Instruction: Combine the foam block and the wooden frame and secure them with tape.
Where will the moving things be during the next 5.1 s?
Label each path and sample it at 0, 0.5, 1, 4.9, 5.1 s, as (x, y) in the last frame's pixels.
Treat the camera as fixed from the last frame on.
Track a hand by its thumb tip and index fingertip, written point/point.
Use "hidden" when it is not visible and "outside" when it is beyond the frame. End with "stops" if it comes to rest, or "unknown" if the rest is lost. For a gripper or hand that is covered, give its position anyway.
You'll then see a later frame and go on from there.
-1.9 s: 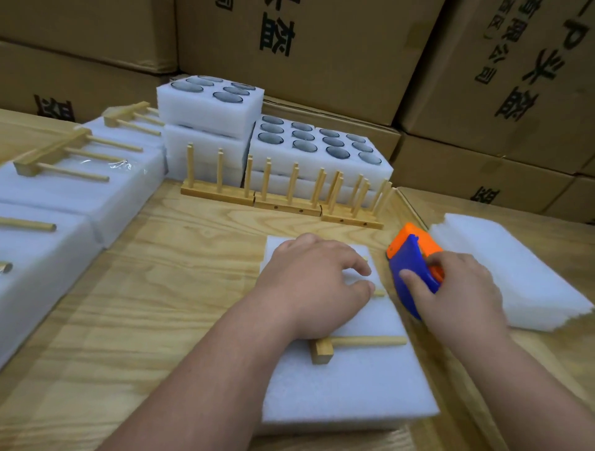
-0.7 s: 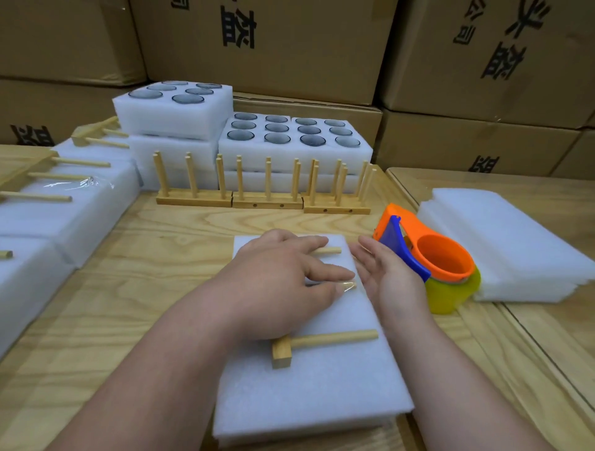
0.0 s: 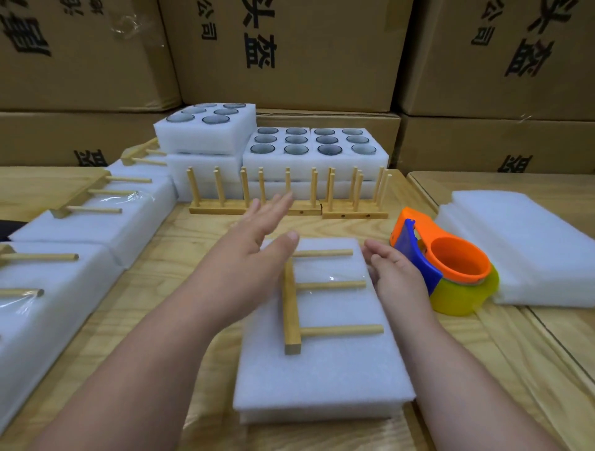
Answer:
foam block with taped wooden frame: (321, 330) (324, 320) (325, 322) (125, 132) (125, 132)
foam block holding six glass cups: (205, 127) (205, 127) (205, 127) (209, 112) (207, 61)
left hand: (293, 233)/(296, 192) (262, 263)/(269, 266) (256, 287)/(276, 300) (212, 134)/(218, 117) (228, 102)/(223, 80)
right hand: (369, 261)/(362, 244) (372, 246)/(355, 231) unknown

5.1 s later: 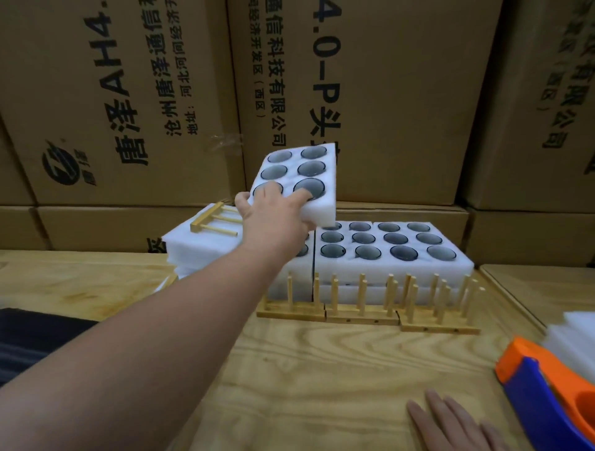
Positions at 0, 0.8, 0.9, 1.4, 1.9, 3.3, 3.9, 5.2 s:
foam block holding six glass cups: (296, 183) outside outside outside outside stops
thin white foam sheet: (583, 327) (583, 327) (583, 327) (583, 327) (583, 327) outside outside outside
stack of white foam sheets: (574, 347) (574, 347) (574, 347) (574, 347) (574, 347) outside outside hidden
left hand: (311, 217)/(307, 197) outside outside outside outside outside outside outside
right hand: (392, 434)/(425, 446) outside/(429, 425) outside/(453, 447) outside outside outside outside outside

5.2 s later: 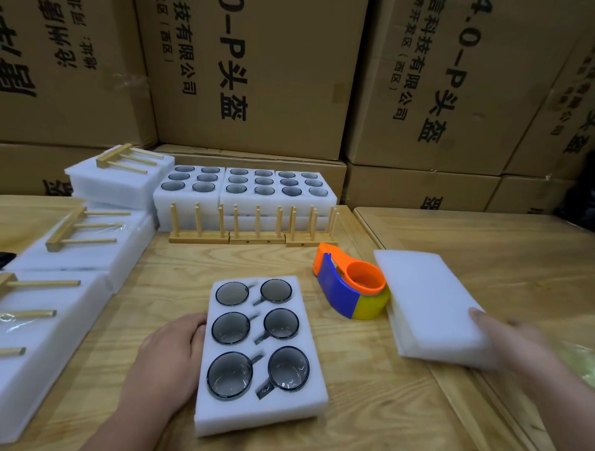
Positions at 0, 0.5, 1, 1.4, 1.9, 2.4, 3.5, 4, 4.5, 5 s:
thin white foam sheet: (432, 298) (429, 298) (435, 272) (354, 260) (268, 333) (268, 337) (267, 345) stops
left hand: (202, 327)/(219, 323) (204, 326)/(221, 321) (203, 326)/(220, 324) (203, 324)/(216, 325) (196, 320)/(211, 317) (196, 329)/(208, 316) (183, 330)/(203, 322) (201, 301)/(209, 293) (276, 217)/(277, 220) (294, 219)/(286, 224)
right hand: (469, 313)/(495, 326) (425, 296)/(460, 309) (444, 256)/(461, 258) (372, 242)/(372, 236) (297, 304)/(297, 302) (306, 313)/(298, 298) (319, 315)/(298, 306) (300, 331)/(286, 309) (317, 317)/(310, 305) (294, 350)/(289, 340)

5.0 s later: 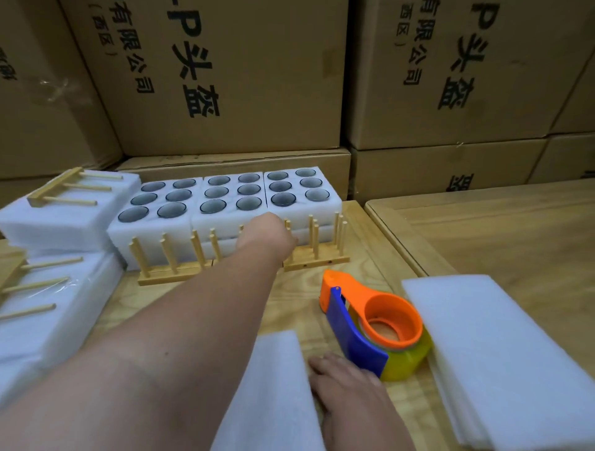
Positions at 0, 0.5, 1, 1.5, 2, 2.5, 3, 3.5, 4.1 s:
thin white foam sheet: (274, 400) (274, 400) (274, 400) (274, 400) (274, 400) (274, 400) outside outside hidden
three-peg wooden frame: (316, 247) (297, 224) outside outside outside outside outside outside outside
left hand: (290, 237)/(280, 245) (276, 169)/(275, 191) (245, 310)/(227, 326) (273, 406)/(274, 392) (260, 445)/(269, 423) (270, 432)/(276, 388) outside/(194, 407) (185, 443)/(186, 377) outside/(185, 389)
right hand: (302, 450)/(294, 427) (308, 395)/(293, 372) (302, 406)/(292, 391) (299, 403)/(288, 377) (298, 401)/(290, 373) (298, 404)/(290, 374) (304, 403)/(284, 361) (298, 378)/(290, 334) (245, 416)/(239, 403)

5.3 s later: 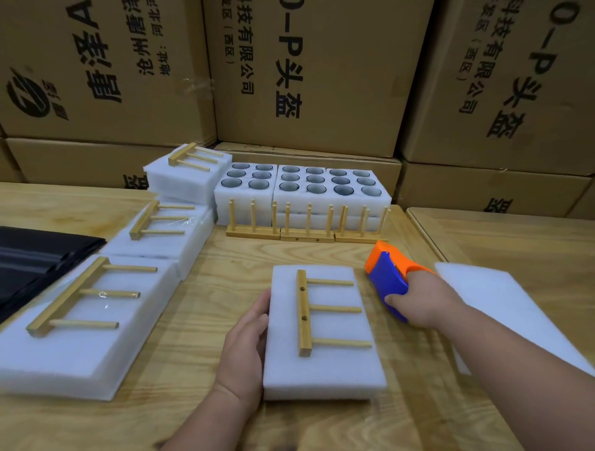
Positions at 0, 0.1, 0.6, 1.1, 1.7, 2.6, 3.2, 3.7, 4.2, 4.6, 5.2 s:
orange and blue tape dispenser: (398, 279) (398, 265) (366, 251) (374, 267) (356, 325) (331, 278) (361, 246) (416, 267) (382, 232) (338, 219) (329, 221)
left hand: (274, 320)/(287, 291) (272, 313)/(286, 293) (379, 348)/(344, 235) (321, 289)/(314, 247) (322, 282)/(339, 224) (303, 252)/(307, 252) (272, 233)/(271, 235) (224, 256)/(227, 263) (247, 290)/(254, 302) (252, 303)/(255, 320) (261, 309)/(263, 329)
right hand: (385, 295)/(404, 293) (385, 272)/(400, 281) (400, 259)/(346, 249) (372, 321)/(360, 286) (360, 407)/(339, 342) (349, 329)/(343, 300) (377, 281)/(379, 266) (421, 241)/(431, 256) (356, 193)/(390, 215) (301, 184)/(339, 196) (287, 190)/(320, 196)

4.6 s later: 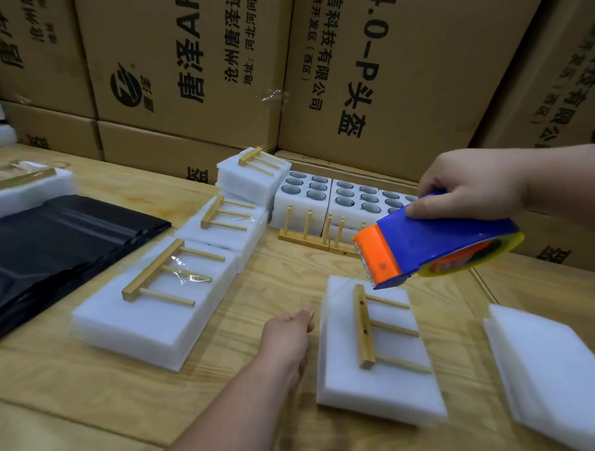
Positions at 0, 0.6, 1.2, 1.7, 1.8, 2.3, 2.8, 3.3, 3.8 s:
orange and blue tape dispenser: (435, 244) (422, 244) (432, 254) (441, 262) (441, 263) (447, 269) (451, 277) (460, 295) (452, 324)
left hand: (309, 308)/(311, 324) (315, 316)/(318, 335) (319, 319)/(310, 320) (357, 357)/(321, 301) (358, 358)/(322, 303) (388, 343)/(349, 263) (394, 340)/(345, 276) (428, 345)/(385, 272) (428, 353)/(379, 284)
right hand: (400, 206)/(430, 222) (379, 208)/(408, 218) (394, 221)/(431, 230) (405, 226)/(440, 238) (405, 227)/(442, 239) (411, 233)/(445, 245) (419, 239)/(448, 252) (432, 257)/(463, 272) (446, 296)/(446, 301)

